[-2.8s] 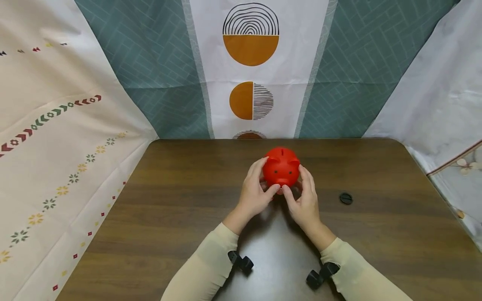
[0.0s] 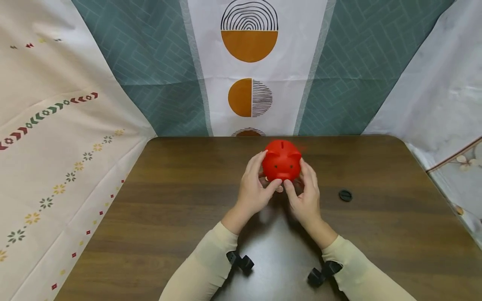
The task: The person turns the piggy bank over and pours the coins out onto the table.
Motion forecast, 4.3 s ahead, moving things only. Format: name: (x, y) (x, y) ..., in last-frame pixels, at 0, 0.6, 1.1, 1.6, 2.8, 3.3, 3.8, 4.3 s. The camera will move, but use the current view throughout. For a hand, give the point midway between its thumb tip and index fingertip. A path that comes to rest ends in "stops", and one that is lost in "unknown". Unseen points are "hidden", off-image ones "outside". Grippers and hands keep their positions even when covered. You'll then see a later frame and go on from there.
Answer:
red piggy bank: (282, 161) (287, 158) (278, 168) (278, 167) (278, 168) (280, 163) (291, 156) (280, 163)

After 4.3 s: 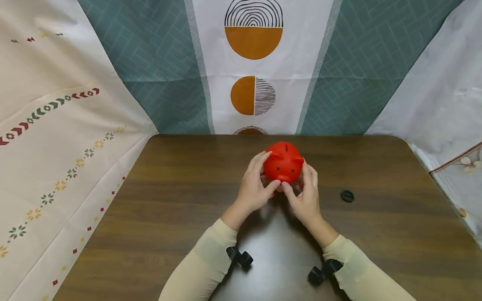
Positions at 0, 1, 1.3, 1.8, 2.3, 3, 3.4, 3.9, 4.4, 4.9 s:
red piggy bank: (283, 163) (284, 169) (279, 172) (276, 176) (276, 175) (275, 172) (274, 175) (275, 175) (281, 163) (275, 174)
left hand: (274, 167) (274, 176) (270, 175) stops
right hand: (289, 171) (290, 179) (284, 177) (283, 179) (281, 179) (281, 175) (281, 177) (281, 178) (286, 177) (282, 177)

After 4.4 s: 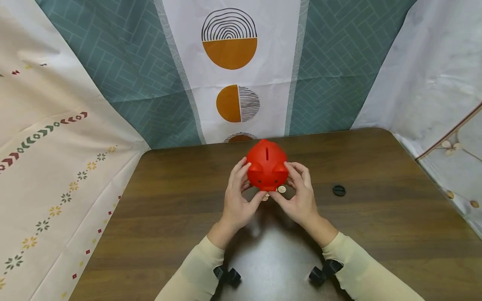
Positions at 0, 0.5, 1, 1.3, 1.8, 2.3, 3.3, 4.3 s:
red piggy bank: (267, 166) (263, 177) (265, 175) (264, 175) (262, 175) (252, 175) (209, 187) (212, 189)
left hand: (256, 177) (255, 177) (257, 177) (257, 177) (255, 178) (242, 179) (197, 194) (200, 195)
right hand: (273, 178) (270, 178) (272, 179) (271, 178) (270, 178) (259, 180) (213, 191) (215, 194)

